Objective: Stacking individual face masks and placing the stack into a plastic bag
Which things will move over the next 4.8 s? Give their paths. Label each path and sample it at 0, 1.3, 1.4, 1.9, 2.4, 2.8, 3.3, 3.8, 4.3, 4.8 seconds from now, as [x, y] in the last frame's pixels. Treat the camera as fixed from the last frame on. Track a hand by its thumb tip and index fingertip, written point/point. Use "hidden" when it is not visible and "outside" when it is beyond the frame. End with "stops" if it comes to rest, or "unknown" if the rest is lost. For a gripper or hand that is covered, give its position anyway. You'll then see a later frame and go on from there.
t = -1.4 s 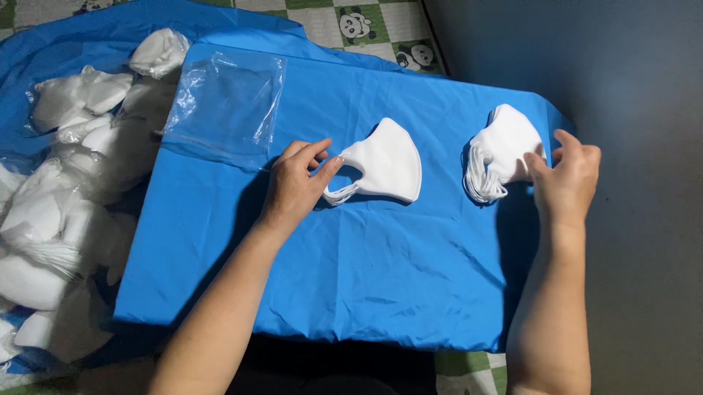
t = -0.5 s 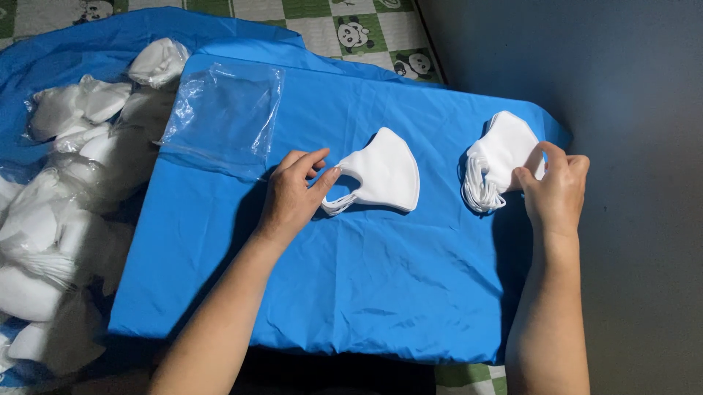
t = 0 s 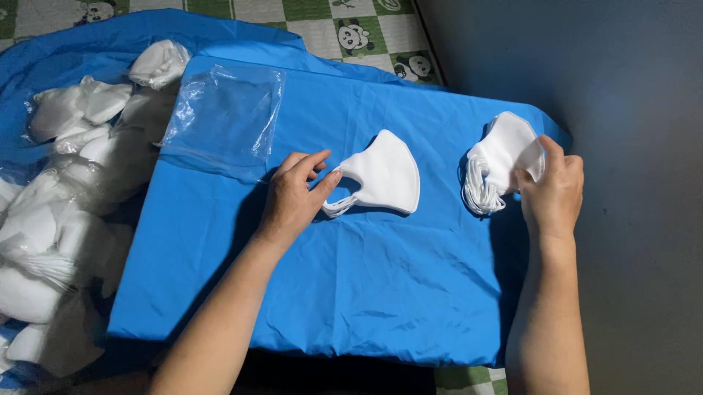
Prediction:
white face mask: [507, 149] [432, 157] [405, 158] [382, 172] [385, 173] [385, 173] [385, 173] [385, 173] hidden hidden
white face mask: hidden [505, 150] [505, 150] [505, 150] [505, 150] [505, 150] [506, 150] [452, 148] [385, 165] [381, 171]
left hand: [338, 174]/[329, 151] [361, 210]/[353, 137] [360, 196]/[349, 135] [338, 185]/[337, 156] [345, 178]/[329, 153] [337, 171]/[326, 151] [338, 172]/[325, 150] [350, 191]/[344, 139] [336, 174]/[336, 146] [334, 185]/[338, 161]
right hand: [520, 173]/[544, 138] [476, 170]/[483, 161] [447, 175]/[459, 151] [414, 184]/[413, 161] [469, 169]/[471, 151] [516, 174]/[555, 148] [514, 177]/[542, 147] [489, 169]/[492, 164] [420, 182]/[426, 153] [415, 187]/[407, 170]

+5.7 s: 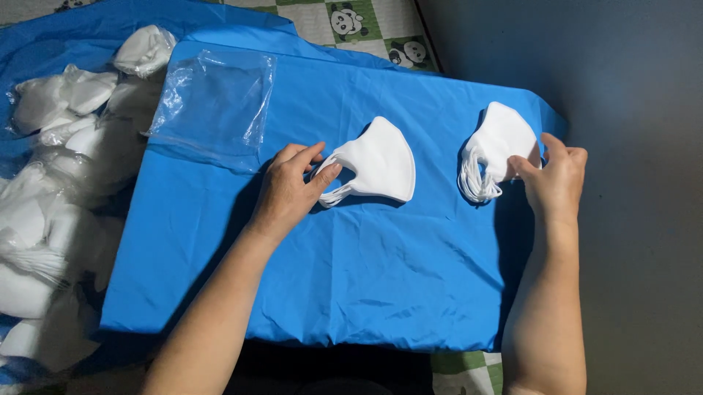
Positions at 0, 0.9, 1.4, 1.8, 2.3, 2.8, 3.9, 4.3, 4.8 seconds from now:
white face mask: [505, 139] [469, 128] [384, 156] [378, 161] [380, 161] [380, 161] hidden hidden hidden
white face mask: hidden hidden [504, 143] [504, 143] [504, 143] [502, 139] [386, 148] [380, 159] [381, 160]
left hand: [336, 167]/[323, 142] [345, 173]/[334, 127] [331, 165]/[332, 136] [331, 179]/[332, 150] [339, 163]/[323, 141] [335, 163]/[323, 141] [338, 165]/[331, 123] [335, 173]/[334, 141] [333, 176]/[329, 148]
right hand: [513, 160]/[549, 136] [504, 150]/[514, 143] [415, 172]/[423, 140] [410, 178]/[402, 158] [504, 149]/[517, 130] [512, 161]/[538, 136] [420, 169]/[431, 133] [413, 175]/[408, 149] [427, 172]/[418, 154]

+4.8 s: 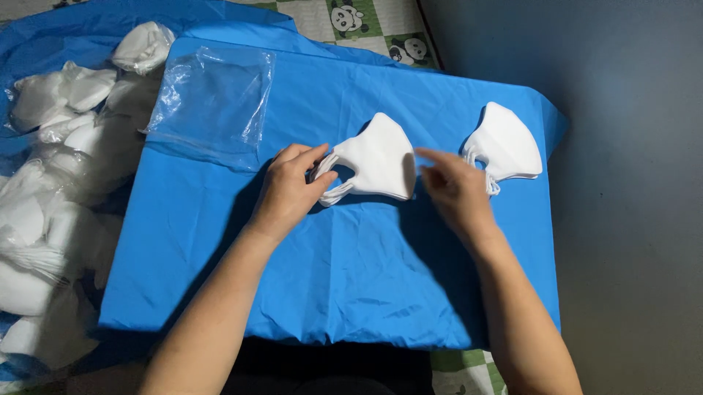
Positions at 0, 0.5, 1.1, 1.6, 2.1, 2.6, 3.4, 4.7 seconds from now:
white face mask: [505, 143] [505, 143] [504, 137] [502, 136] [499, 140] [497, 140] [392, 144] [382, 156]
left hand: [332, 173]/[328, 145] [334, 163]/[322, 139] [334, 163]/[322, 139] [335, 164]/[323, 138] [335, 165]/[323, 137] [335, 165]/[323, 137] [337, 162]/[330, 120] [333, 160]/[323, 139]
right hand: [426, 170]/[417, 152] [519, 160]/[555, 137] [520, 159]/[548, 137] [521, 160]/[537, 128] [520, 162]/[530, 128] [535, 152]/[537, 148] [428, 164]/[441, 132] [520, 156]/[546, 133]

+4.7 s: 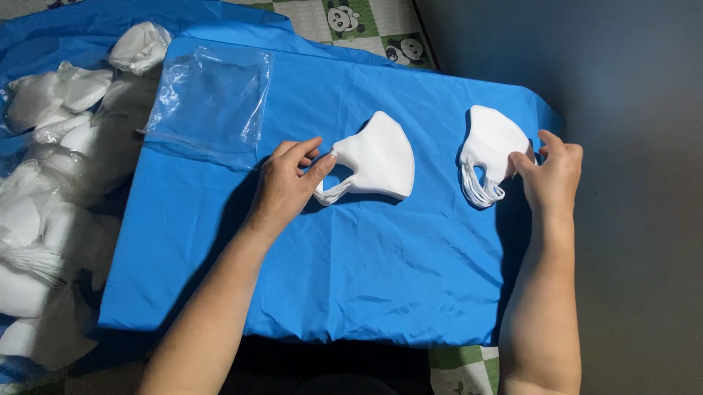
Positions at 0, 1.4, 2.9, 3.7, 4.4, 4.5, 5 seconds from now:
white face mask: [495, 142] [492, 143] [379, 150] stops
right hand: [516, 155]/[541, 132] [516, 160]/[521, 131] [414, 164]/[418, 139] [437, 164]/[434, 144] [502, 158]/[534, 128] [502, 159]/[534, 128] [509, 157]/[528, 135]

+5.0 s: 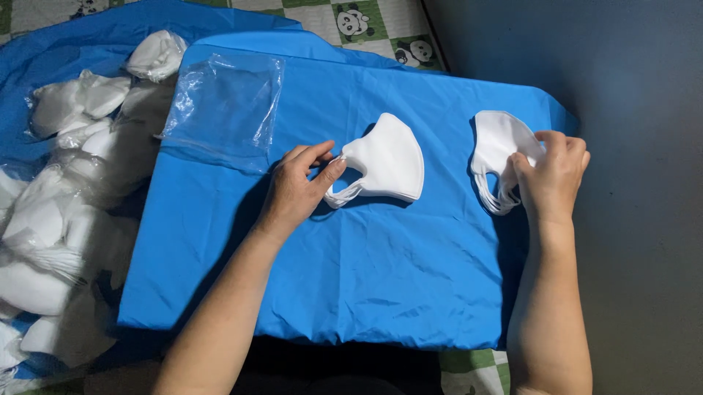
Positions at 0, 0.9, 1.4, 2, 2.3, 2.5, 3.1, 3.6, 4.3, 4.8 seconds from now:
white face mask: [504, 143] [395, 151] [387, 158] [388, 159] [388, 159] [388, 159] [388, 159] [388, 159] [388, 159] hidden
white face mask: hidden [508, 146] [508, 146] [508, 146] [508, 146] [505, 144] [506, 143] [503, 144] [478, 159] [396, 150]
left hand: [342, 164]/[335, 143] [345, 168]/[343, 130] [343, 172]/[340, 143] [349, 171]/[337, 144] [344, 166]/[335, 141] [344, 166]/[335, 140] [343, 167]/[334, 141] [344, 166]/[335, 140] [349, 182]/[351, 136] [337, 161]/[334, 130]
right hand: [520, 159]/[540, 136] [430, 166]/[440, 134] [419, 169]/[413, 148] [463, 159]/[461, 141] [520, 156]/[545, 129] [516, 161]/[537, 143] [517, 162]/[541, 129] [518, 162]/[531, 125] [508, 161]/[516, 152] [431, 164]/[438, 134]

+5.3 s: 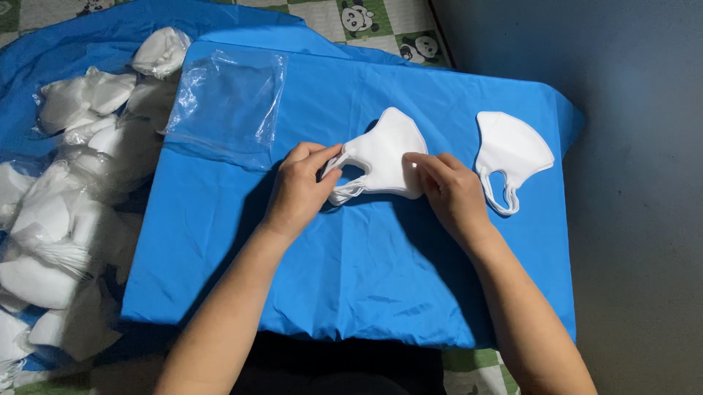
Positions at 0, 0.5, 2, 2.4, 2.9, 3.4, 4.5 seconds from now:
white face mask: [513, 145] [513, 145] [495, 142] [405, 139] [391, 153] stops
white face mask: hidden hidden hidden [512, 143] [512, 143] [512, 143] [492, 155]
left hand: [340, 171]/[341, 143] [349, 166]/[334, 139] [343, 166]/[343, 129] [341, 162]/[338, 124] [341, 170]/[339, 137] [347, 167]/[338, 140] [346, 163]/[339, 131]
right hand: [423, 171]/[410, 158] [497, 149]/[501, 127] [533, 151]/[537, 141] [442, 159]/[457, 119] [429, 163]/[421, 138] [472, 150]/[471, 132] [525, 155]/[526, 147]

